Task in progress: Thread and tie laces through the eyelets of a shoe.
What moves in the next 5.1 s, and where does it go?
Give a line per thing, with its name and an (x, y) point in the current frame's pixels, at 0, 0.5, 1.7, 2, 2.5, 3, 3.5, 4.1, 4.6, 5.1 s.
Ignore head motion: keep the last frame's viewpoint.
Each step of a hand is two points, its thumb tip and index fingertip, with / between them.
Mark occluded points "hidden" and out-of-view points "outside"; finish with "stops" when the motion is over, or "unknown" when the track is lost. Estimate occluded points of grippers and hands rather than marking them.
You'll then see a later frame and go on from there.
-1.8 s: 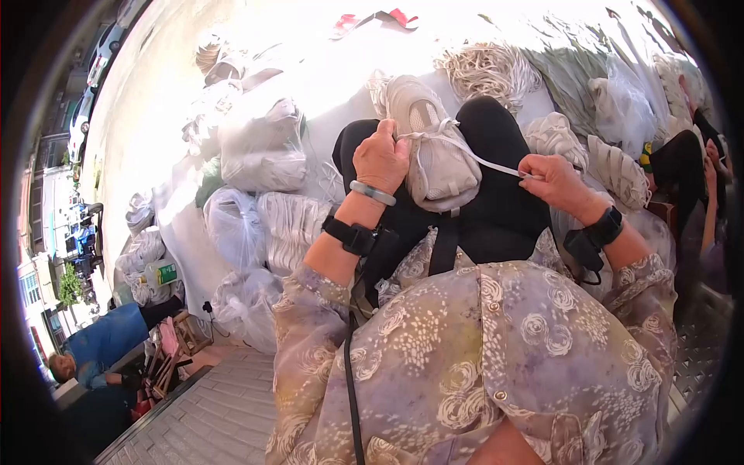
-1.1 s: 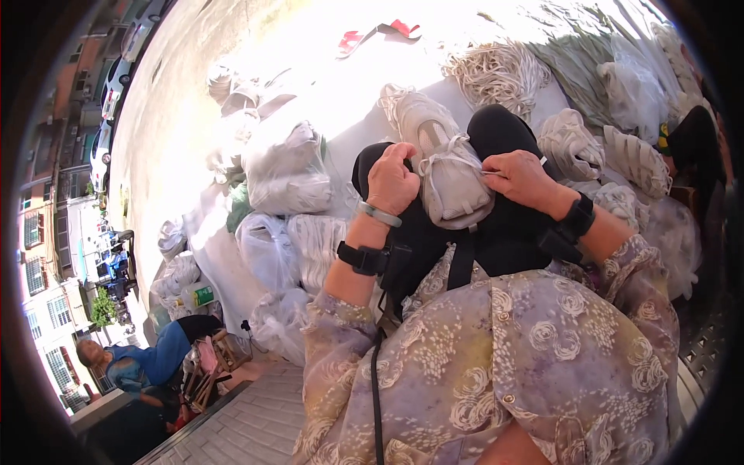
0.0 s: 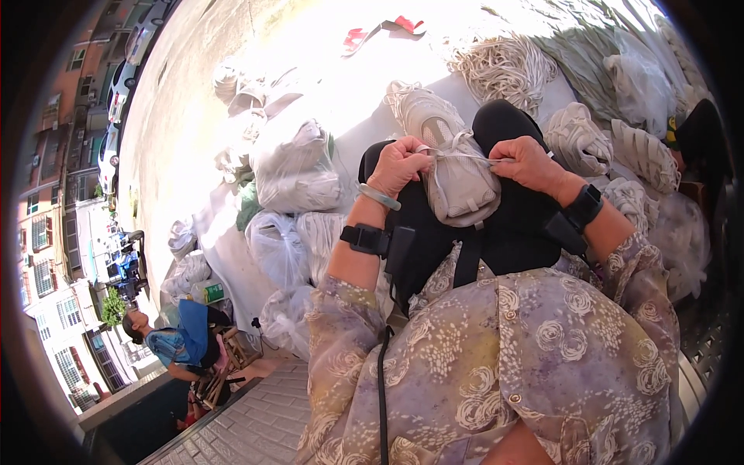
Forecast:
white shoelace: (458, 155) (457, 154) (478, 181) (481, 182) (483, 173) (470, 168) (472, 170) (484, 186) (495, 196) (500, 199)
left hand: (427, 154)/(430, 154) (422, 144)/(422, 144) (430, 167)/(435, 156) (428, 167)/(431, 152) (429, 165)/(428, 158) (425, 164)/(425, 158) (427, 163)/(425, 156) (464, 153)/(409, 116) (467, 153)/(414, 111) (463, 157)/(426, 111)
right hand: (496, 169)/(493, 163) (496, 168)/(493, 164) (566, 244)/(557, 235) (570, 246)/(559, 238) (556, 205)/(548, 200) (505, 180)/(509, 185) (517, 210)/(518, 206) (468, 168)/(464, 134) (478, 157)/(475, 148) (479, 159)/(475, 149)

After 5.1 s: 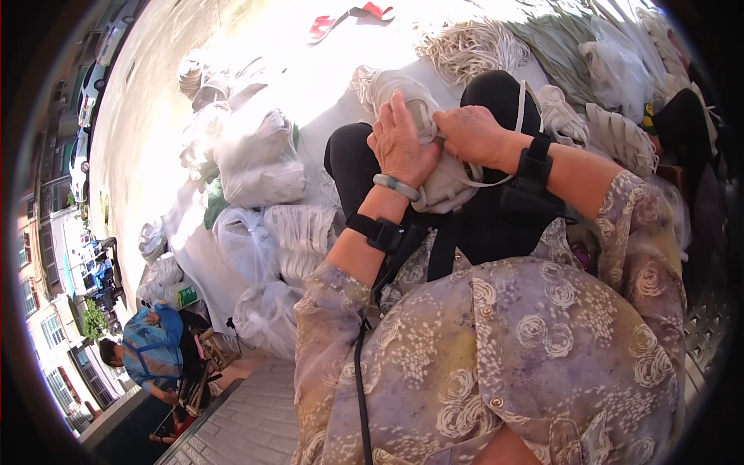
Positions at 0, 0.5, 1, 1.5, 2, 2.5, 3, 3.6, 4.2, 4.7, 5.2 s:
white sneaker: (432, 151) (430, 148) (434, 148) (434, 146) (427, 146) (417, 144) (423, 146) (430, 143) (430, 143) (426, 141) (424, 140)
white shoelace: (474, 181) (466, 177) (462, 174) (466, 174) (462, 172) (391, 156) (381, 161) (384, 164) (406, 174) (407, 159) (405, 155)
left hand: (434, 139)/(396, 92) (429, 131)/(387, 86) (424, 134)/(390, 86) (436, 132)/(438, 132) (431, 128)/(429, 127) (292, 315)/(287, 319) (191, 315)/(202, 314) (160, 361)/(178, 357) (181, 359)/(203, 356) (177, 344)/(199, 341) (185, 387)/(197, 385)
right hand: (451, 140)/(447, 131) (452, 130)/(450, 125) (450, 126)/(440, 124) (453, 126)/(441, 127) (442, 135)/(445, 119) (439, 137)/(431, 114) (431, 119)/(425, 117) (437, 122)/(433, 118) (442, 128)/(435, 123) (452, 109)/(447, 105) (454, 79)/(453, 77)

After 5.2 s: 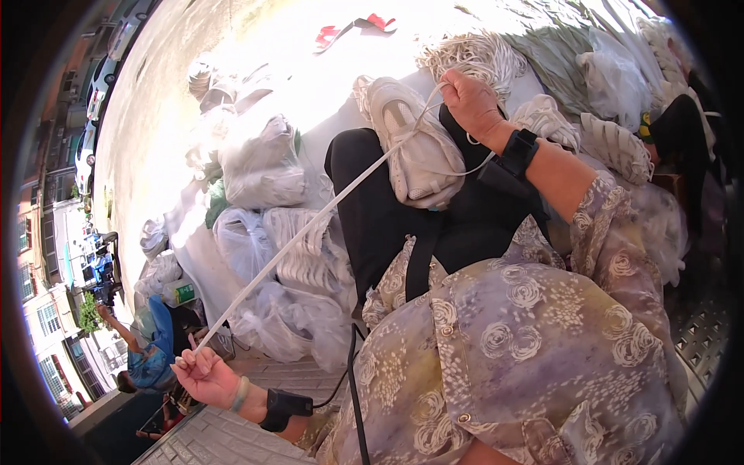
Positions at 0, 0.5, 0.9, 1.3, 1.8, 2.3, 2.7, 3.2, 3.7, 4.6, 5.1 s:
white shoelace: (389, 153) (396, 153) (389, 163) (393, 161) (399, 122) (397, 133) (396, 137) (398, 136) (500, 158) (430, 160) (426, 160)
left hand: (172, 365)/(184, 364) (188, 412)/(192, 409) (208, 416)/(212, 413) (229, 258)/(227, 253) (391, 125)/(383, 104) (398, 139)/(393, 112) (397, 150)/(397, 115) (406, 136)/(402, 102) (471, 219)/(466, 225) (512, 211)/(503, 217) (530, 239)/(506, 233)
right hand: (444, 86)/(444, 85) (426, 124)/(420, 118) (437, 113)/(437, 115) (426, 123)/(423, 130) (412, 121)/(405, 123) (408, 133)/(401, 136) (407, 141)/(401, 146) (407, 141)/(402, 135) outside/(584, 5) (390, 123)/(391, 94) (394, 119)/(396, 94)

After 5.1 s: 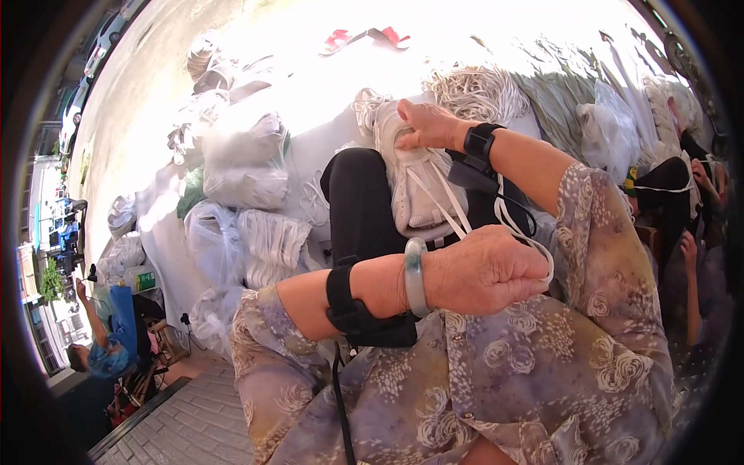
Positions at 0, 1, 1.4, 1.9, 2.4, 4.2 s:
white shoelace: (448, 203) (446, 191) (422, 170) (423, 173) (429, 174) (414, 169)
left hand: (536, 292)/(514, 284) (507, 286)/(507, 281) (333, 256)/(332, 256) (338, 225)/(335, 204) (366, 222)/(366, 218) (419, 198)/(418, 197)
right hand: (399, 145)/(405, 120) (427, 203)/(431, 201) (544, 177)/(553, 178) (478, 186)/(471, 170) (539, 178)/(537, 171) (446, 156)/(443, 161)

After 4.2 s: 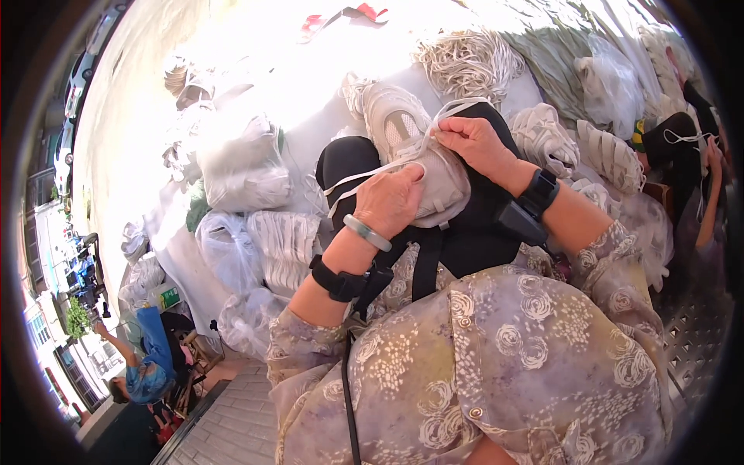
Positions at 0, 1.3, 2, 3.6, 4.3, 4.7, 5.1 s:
white shoelace: (409, 156) (389, 148) (398, 145) (379, 154) (366, 155) (419, 156) (425, 147)
left hand: (418, 187)/(418, 184) (355, 167)/(356, 172) (383, 150)/(379, 152) (395, 177)/(394, 169) (394, 174)/(402, 159) (396, 178)/(398, 161) (397, 177)/(395, 164)
right hand: (441, 137)/(439, 142) (429, 134)/(426, 123) (433, 139)/(441, 121) (405, 171)/(412, 162) (409, 164)/(406, 162) (545, 159)/(552, 163) (587, 193)/(594, 194)

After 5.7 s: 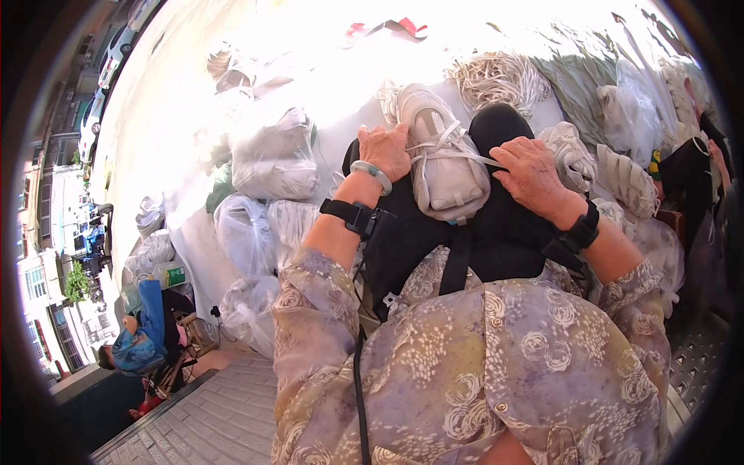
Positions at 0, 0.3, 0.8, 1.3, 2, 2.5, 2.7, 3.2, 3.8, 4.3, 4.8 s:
white shoelace: (451, 152) (447, 150) (446, 157) (463, 161) (465, 160) (458, 141) (458, 142) (457, 141) (421, 165) (431, 156) (444, 150)
left hand: (398, 148)/(403, 135) (399, 155)/(399, 151) (390, 135)/(392, 131) (421, 164)/(419, 154) (426, 164)/(423, 150) (454, 151)/(450, 146) (455, 153)/(449, 146) (449, 152)/(443, 146) (270, 309)/(266, 305) (408, 177)/(403, 160) (440, 183)/(437, 161)
right hand: (502, 174)/(495, 156) (490, 174)/(484, 158) (506, 167)/(510, 167) (620, 184)/(622, 191) (506, 168)/(511, 142) (474, 156)/(470, 148) (474, 153)/(471, 147) (473, 155)/(457, 135) (466, 165)/(462, 125) (458, 143)/(454, 139) (460, 145)/(472, 146)

